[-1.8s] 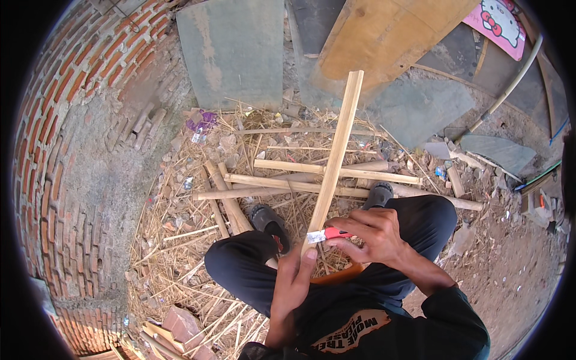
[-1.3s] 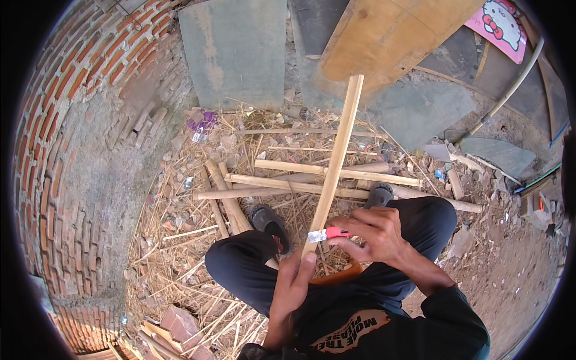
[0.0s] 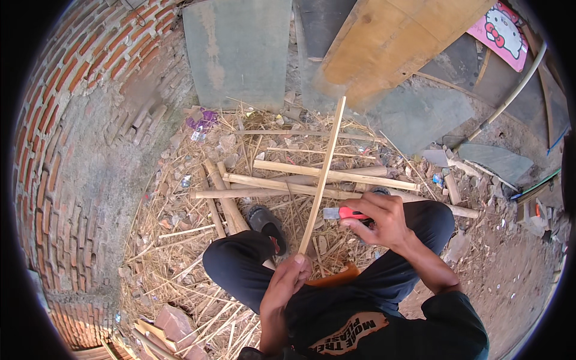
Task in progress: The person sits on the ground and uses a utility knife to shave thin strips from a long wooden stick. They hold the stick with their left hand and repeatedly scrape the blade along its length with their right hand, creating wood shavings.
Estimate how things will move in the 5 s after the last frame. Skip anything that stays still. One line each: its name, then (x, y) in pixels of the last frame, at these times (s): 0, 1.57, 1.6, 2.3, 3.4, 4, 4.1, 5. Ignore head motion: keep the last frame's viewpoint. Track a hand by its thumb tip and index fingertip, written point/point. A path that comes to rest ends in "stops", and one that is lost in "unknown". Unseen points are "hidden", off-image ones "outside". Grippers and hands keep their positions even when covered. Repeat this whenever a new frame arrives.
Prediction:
long bamboo strip: (322, 183) (342, 188) (341, 188) (333, 202) (335, 180) (337, 199) (339, 206) (332, 183)
red utility knife: (347, 213) (363, 185) (364, 185) (419, 124) (337, 228) (376, 166) (386, 152) (335, 227)
left hand: (298, 253)/(304, 270) (313, 262)/(317, 269) (313, 262)/(316, 269) (305, 271)/(306, 281) (319, 244)/(312, 245) (319, 261)/(308, 264) (318, 266)/(307, 269) (321, 245)/(308, 250)
right hand: (342, 223)/(346, 206) (358, 192)/(363, 176) (359, 191)/(363, 174) (406, 123)/(410, 116) (334, 238)/(337, 222) (370, 174)/(374, 161) (380, 156)/(385, 145) (329, 238)/(333, 221)

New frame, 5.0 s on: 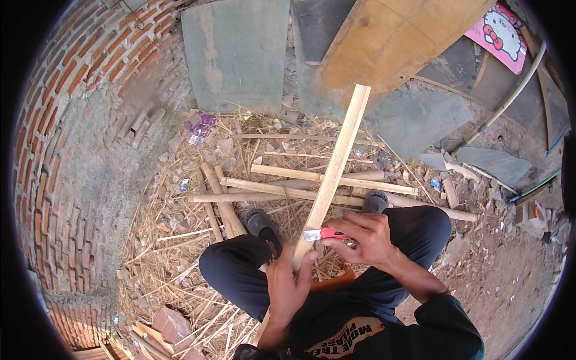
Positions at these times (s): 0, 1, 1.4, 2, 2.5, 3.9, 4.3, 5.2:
long bamboo strip: (327, 189) (332, 229) (322, 209) (333, 212) (317, 223) (341, 207) (341, 195) (337, 186)
red utility knife: (329, 233) (406, 125) (396, 145) (385, 156) (411, 141) (398, 171) (338, 234) (343, 221)
left hand: (315, 251)/(303, 256) (309, 292)/(302, 294) (303, 269)/(299, 277) (316, 264)/(304, 245) (278, 284)/(264, 265) (313, 250)/(314, 257) (315, 250)/(313, 249) (315, 252)/(309, 256)
right hand: (323, 243)/(327, 227) (395, 123)/(398, 119) (380, 146)/(378, 132) (366, 152)/(351, 162) (398, 130)/(381, 135) (391, 177)/(389, 163) (335, 244)/(340, 225) (338, 230)/(342, 212)

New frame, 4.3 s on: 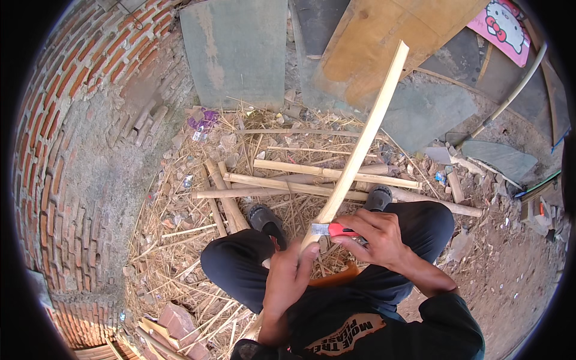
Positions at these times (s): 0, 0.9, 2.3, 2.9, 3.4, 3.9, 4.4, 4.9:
long bamboo strip: (340, 191) (337, 182) (336, 218) (300, 199) (326, 176) (327, 178) (330, 183) (331, 183)
red utility knife: (337, 230) (341, 217) (395, 123) (377, 158) (326, 231) (327, 226) (335, 221) (338, 217)
left hand: (314, 246)/(312, 245) (314, 249)/(308, 252) (304, 280)/(300, 280) (277, 255)/(291, 261) (295, 247)/(306, 254) (298, 250)/(306, 256) (298, 256)/(307, 261) (297, 262)/(302, 268)
right hand: (334, 241)/(339, 221) (337, 226)/(340, 208) (390, 125)/(394, 119) (370, 163)/(372, 154) (322, 241)/(323, 223) (323, 237)/(324, 219) (331, 231)/(333, 213) (333, 226)/(335, 209)

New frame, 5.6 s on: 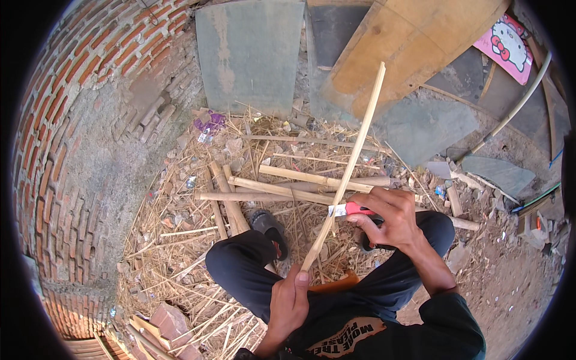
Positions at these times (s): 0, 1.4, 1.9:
red utility knife: (354, 209) (334, 237) (339, 230)
left hand: (303, 271)/(305, 277) (310, 254)/(307, 257) (310, 255)/(307, 259)
right hand: (349, 218)/(352, 200) (328, 246)/(331, 231) (335, 239)/(336, 224)

